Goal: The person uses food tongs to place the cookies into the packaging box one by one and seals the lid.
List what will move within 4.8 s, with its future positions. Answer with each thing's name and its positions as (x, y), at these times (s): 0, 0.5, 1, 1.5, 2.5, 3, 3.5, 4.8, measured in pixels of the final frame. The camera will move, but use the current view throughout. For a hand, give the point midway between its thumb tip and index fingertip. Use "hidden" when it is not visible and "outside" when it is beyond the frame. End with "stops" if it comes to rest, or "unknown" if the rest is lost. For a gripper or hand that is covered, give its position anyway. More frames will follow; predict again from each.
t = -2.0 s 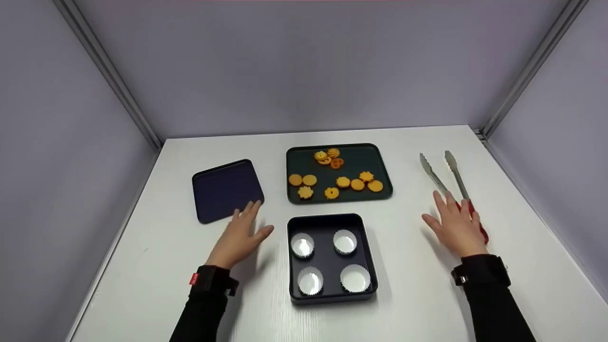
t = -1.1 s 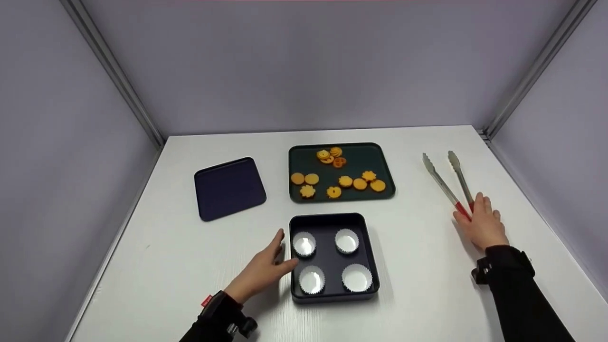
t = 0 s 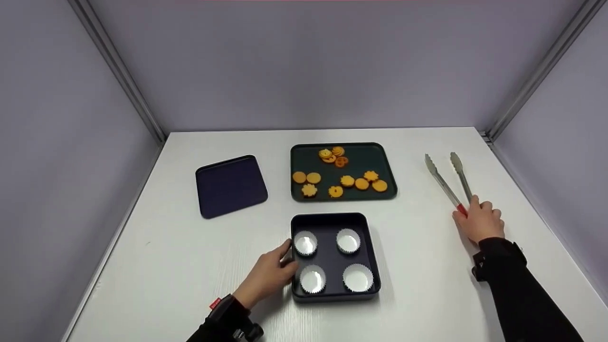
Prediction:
metal tongs with red handles: (459, 194) (459, 193) (453, 178) (418, 191) (410, 190) (412, 192) (404, 189) (395, 234)
flower-shaped golden cookie: (371, 176) (371, 176) (371, 176) (371, 176) (373, 175) (376, 174) (367, 172) (345, 233)
right hand: (465, 204) (469, 205) (462, 194) (429, 206) (424, 205) (425, 206) (419, 202) (422, 241)

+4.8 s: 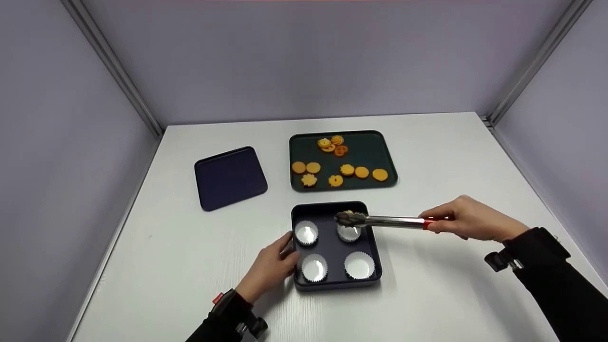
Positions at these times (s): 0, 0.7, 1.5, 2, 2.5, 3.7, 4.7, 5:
metal tongs with red handles: (395, 221) (397, 215) (415, 176) (403, 185) (396, 182) (391, 178) (402, 175) (401, 180)
flower-shaped golden cookie: (346, 221) (343, 238) stops
right hand: (422, 227) (426, 221) (436, 190) (421, 194) (411, 188) (407, 184) (425, 186) (426, 192)

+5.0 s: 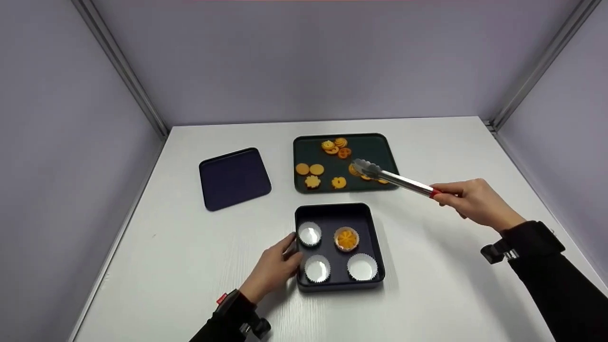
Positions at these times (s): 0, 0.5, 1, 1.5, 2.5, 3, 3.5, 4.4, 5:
metal tongs with red handles: (405, 182) (386, 203) (367, 225) (359, 228) (357, 225) (364, 207) (382, 185) stops
scalloped golden cookie: (355, 169) (331, 193) (311, 224) (310, 230) (308, 237) stops
right hand: (430, 195) (414, 211) (393, 230) (386, 233) (384, 228) (393, 215) (406, 199) (401, 201) (398, 195)

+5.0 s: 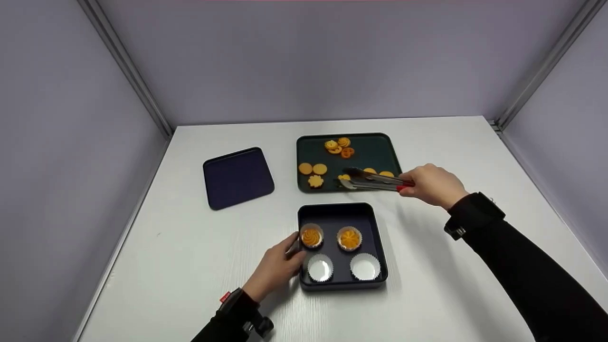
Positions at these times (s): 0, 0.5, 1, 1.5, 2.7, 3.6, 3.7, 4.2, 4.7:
metal tongs with red handles: (383, 182) (388, 182) (391, 182) (392, 182) (397, 175) (411, 230) (412, 235) (415, 248) (413, 247)
ring-shaped swirl cookie: (344, 179) (349, 177) (349, 177) (350, 177) (352, 162) (353, 231) (355, 238) (361, 258) (361, 258)
right hand: (402, 195) (407, 196) (408, 197) (410, 195) (412, 185) (445, 231) (446, 236) (450, 248) (448, 247)

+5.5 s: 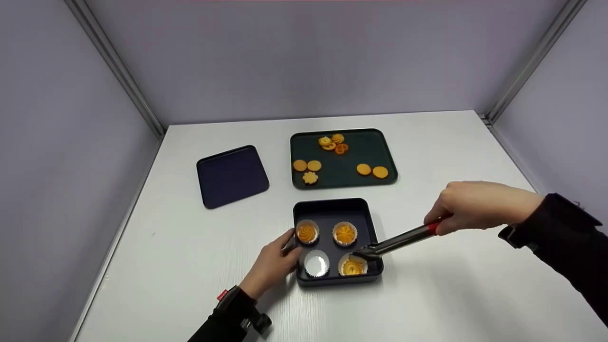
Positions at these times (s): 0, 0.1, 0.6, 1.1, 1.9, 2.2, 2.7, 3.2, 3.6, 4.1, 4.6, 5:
metal tongs with red handles: (405, 238) (405, 238) (401, 220) (408, 175) (404, 173) (403, 175) (403, 174) (403, 172) (403, 172) (407, 169) (404, 168) (397, 170)
plain round golden cookie: (364, 169) (364, 169) (364, 169) (364, 169) (364, 169) (364, 169) (364, 170) (365, 168) (366, 168) (370, 164) (362, 163) (352, 163)
right hand: (442, 235) (441, 234) (438, 220) (440, 186) (430, 187) (425, 187) (422, 186) (423, 184) stops

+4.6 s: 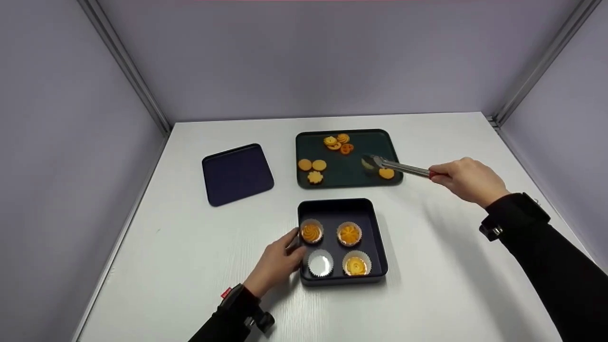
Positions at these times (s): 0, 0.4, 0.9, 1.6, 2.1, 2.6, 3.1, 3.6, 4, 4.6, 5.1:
metal tongs with red handles: (410, 169) (404, 171) (395, 192) (382, 226) (374, 241) (371, 242) (371, 237) (376, 230) (382, 216) (392, 188) (405, 169)
plain round golden cookie: (368, 163) (358, 163) (342, 191) (326, 238) (322, 257) (321, 265) (319, 270) stops
right hand: (430, 180) (427, 182) (422, 200) (413, 228) (404, 239) (400, 241) (401, 237) (407, 229) (413, 218) (424, 195) (435, 181)

